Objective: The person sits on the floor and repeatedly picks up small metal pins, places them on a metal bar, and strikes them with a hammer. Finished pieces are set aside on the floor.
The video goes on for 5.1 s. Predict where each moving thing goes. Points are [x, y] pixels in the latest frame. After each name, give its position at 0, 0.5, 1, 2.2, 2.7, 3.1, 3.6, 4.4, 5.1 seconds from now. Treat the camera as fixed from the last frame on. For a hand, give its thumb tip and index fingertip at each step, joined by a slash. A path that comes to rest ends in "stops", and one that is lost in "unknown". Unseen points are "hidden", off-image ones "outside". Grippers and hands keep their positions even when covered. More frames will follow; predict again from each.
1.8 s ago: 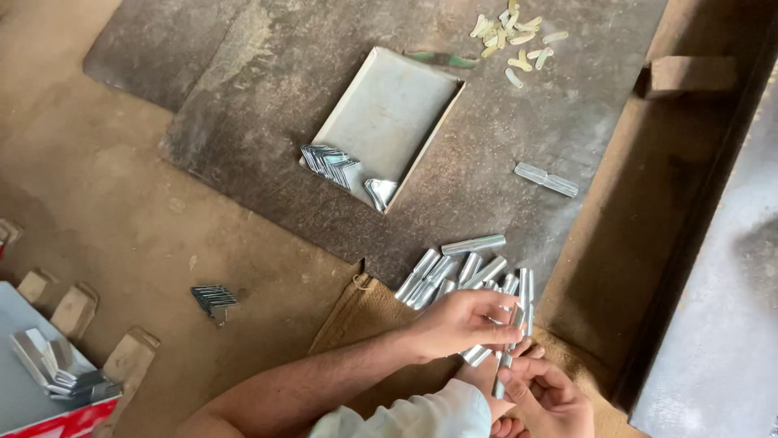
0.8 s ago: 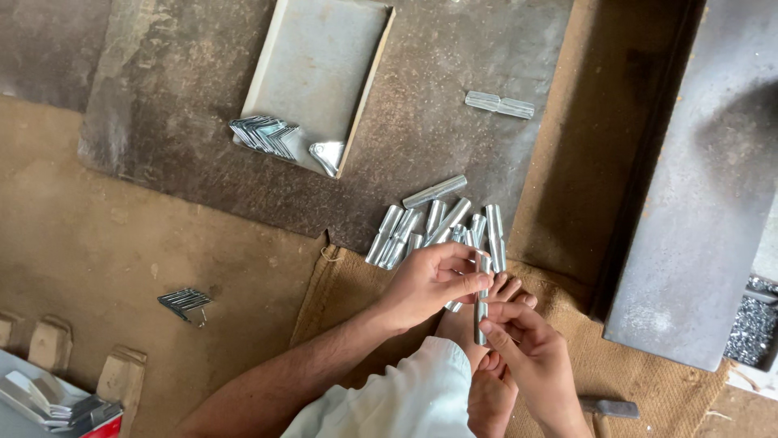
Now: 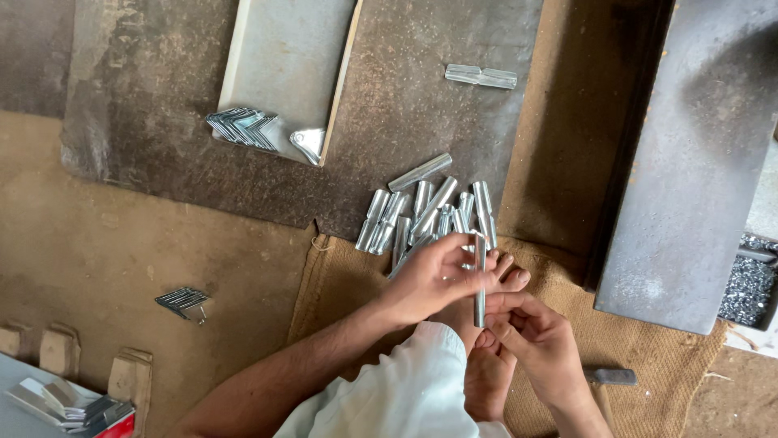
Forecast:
hammer with wooden handle: [604, 404] [604, 404] [607, 417] [687, 336] [676, 336] stops
shiny notched metal channel piece: [479, 281] [492, 278] [611, 270] [606, 268] [568, 315] [611, 332] [663, 352] [562, 282] [494, 312]
left hand: [487, 281]/[487, 256] [494, 302]/[498, 260] [612, 290]/[608, 255] [598, 281]/[608, 256] [557, 329]/[589, 307] [546, 302]/[561, 274] [516, 303]/[525, 276] [576, 278]/[582, 260] [505, 301]/[515, 287]
right hand: [494, 323]/[487, 306] [506, 320]/[509, 292] [587, 437]/[615, 421] [673, 367]/[702, 336] [597, 365]/[567, 353] [671, 423]/[646, 419] [626, 378]/[602, 379] [609, 306]/[613, 296] [524, 286]/[548, 289]

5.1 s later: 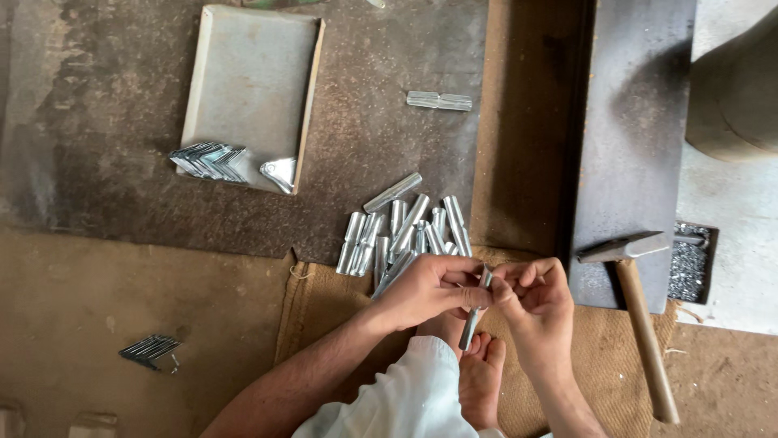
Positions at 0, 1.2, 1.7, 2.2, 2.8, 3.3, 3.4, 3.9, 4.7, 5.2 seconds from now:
shiny notched metal channel piece: [475, 309] [471, 269] [489, 271] [497, 250] [503, 235] outside outside [533, 115] [572, 178] [605, 231]
left hand: [485, 297]/[492, 284] [473, 258]/[478, 245] [487, 270]/[484, 245] [484, 204]/[487, 188] [547, 173]/[538, 178] [504, 145]/[537, 144] [491, 134]/[521, 134] [491, 120]/[521, 115] [528, 63]/[524, 63] [587, 218]/[571, 212]
right hand: [500, 280]/[522, 281] [481, 298]/[497, 296] [481, 309]/[483, 284] [560, 321]/[578, 297] [583, 327]/[595, 313] [734, 297]/[762, 261] [562, 311]/[576, 278] [708, 264]/[729, 245] [614, 289]/[647, 263] [567, 262]/[580, 239]

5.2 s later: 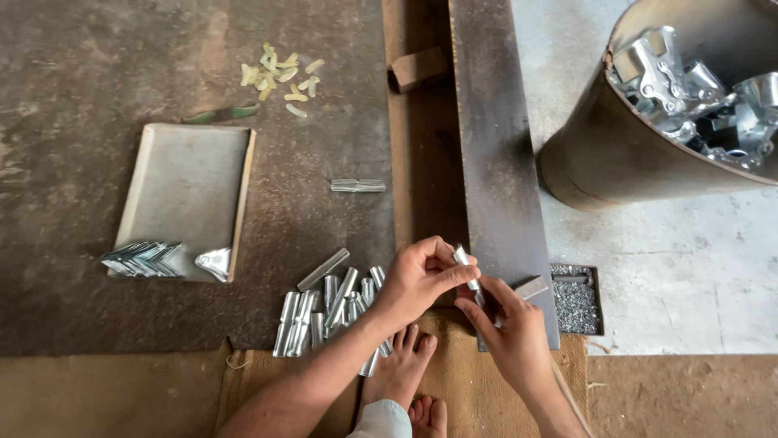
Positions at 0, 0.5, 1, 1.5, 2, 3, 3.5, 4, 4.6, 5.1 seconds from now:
shiny notched metal channel piece: [469, 277] [486, 214] [507, 138] [507, 138] [538, 108] [578, 221] [455, 316] [388, 310] [365, 324] hidden
left hand: [469, 269]/[460, 265] [391, 201]/[403, 205] [419, 161]/[429, 159] [412, 213]/[415, 208] [278, 242]/[282, 238] [505, 222]/[498, 184] [451, 309]/[459, 282] [416, 315]/[427, 292] [367, 322]/[367, 303] [337, 308]/[326, 280]
right hand: [469, 309]/[478, 287] [396, 347]/[396, 319] [553, 327]/[563, 307] [550, 163]/[553, 154] [532, 161]/[529, 142] [547, 281]/[546, 273] [476, 303]/[474, 291] [437, 297]/[450, 293] [411, 306]/[423, 302] [372, 190]/[370, 183]

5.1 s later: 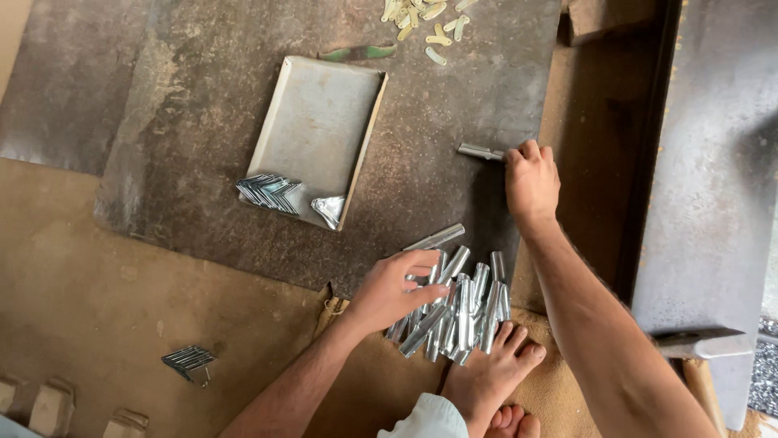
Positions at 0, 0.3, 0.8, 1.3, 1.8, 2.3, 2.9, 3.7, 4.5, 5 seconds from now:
hammer with wooden handle: [703, 389] [703, 389] [703, 389] [703, 389] [703, 389] [703, 389] [703, 389] [703, 389] [703, 389] outside
shiny notched metal channel piece: [489, 153] [464, 222] [477, 335] [470, 343] [472, 354] [465, 354] [455, 348] [444, 326] [411, 283] [521, 311]
left hand: [442, 291]/[434, 256] [448, 240]/[437, 215] [484, 323]/[493, 308] [482, 331]/[493, 311] [483, 341]/[492, 322] [464, 320]/[468, 302] [463, 334]/[475, 318] [446, 309]/[455, 287] [400, 265]/[401, 252] [507, 308]/[502, 298]
right hand: [505, 164]/[505, 156] [473, 254]/[473, 248] [518, 327]/[509, 312] [503, 320]/[507, 311] [504, 326]/[510, 321] [496, 325]/[504, 325] [476, 323]/[483, 313] [454, 357]/[458, 338] [671, 422]/[731, 428] outside

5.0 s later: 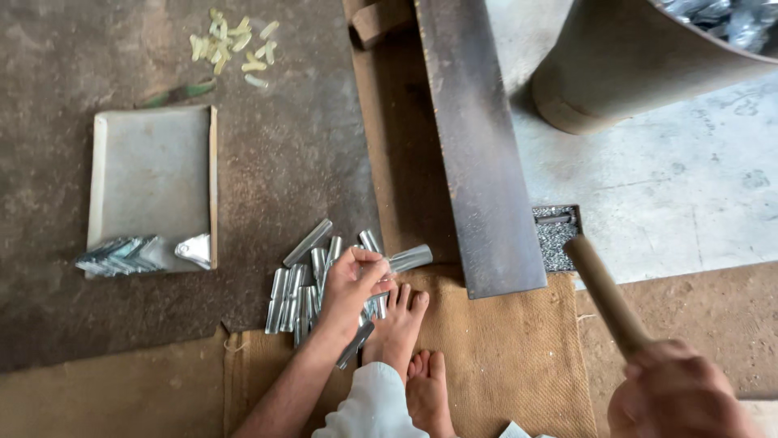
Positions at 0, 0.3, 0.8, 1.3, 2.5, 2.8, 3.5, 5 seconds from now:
hammer with wooden handle: [626, 328] [542, 352] [552, 411] stops
shiny notched metal channel piece: [395, 263] [413, 262] [409, 271] [430, 268] [419, 295] [432, 297] [435, 305] [406, 302]
left hand: [383, 265]/[378, 259] [410, 271]/[406, 254] [410, 282]/[405, 276] [430, 283]/[426, 268] [416, 307]/[413, 297] [425, 312]/[425, 300] [431, 320]/[428, 309] [401, 318]/[399, 307]
right hand: [590, 346]/[588, 358] [526, 370]/[544, 365] [543, 263]/[551, 242] [575, 247]/[573, 239] [563, 283]/[569, 280] [554, 282]/[560, 280] [549, 279]/[557, 281] [594, 291]/[589, 290]

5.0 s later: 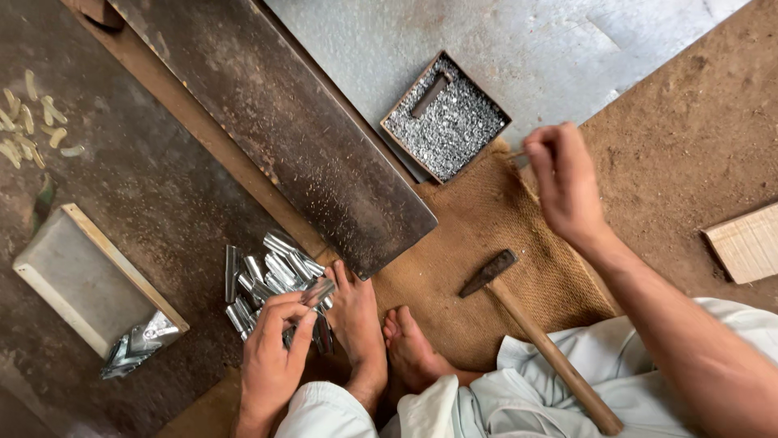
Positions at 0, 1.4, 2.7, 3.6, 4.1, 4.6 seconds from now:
hammer with wooden handle: [535, 335] [535, 335] [530, 313] [516, 314] [530, 310] [490, 353]
shiny notched metal channel piece: [311, 298] [301, 306] [336, 239] [338, 241] [316, 268] [334, 248]
left hand: [312, 318]/[305, 309] [306, 322]/[297, 314] [352, 254]/[341, 247] [345, 252]/[345, 240] [329, 271]/[295, 247] [318, 240]/[327, 235]
right hand: [537, 145]/[533, 146] [447, 291]/[441, 281] [530, 349]/[562, 348] [498, 329]/[523, 334] [535, 318]/[566, 353] [459, 294]/[447, 282]

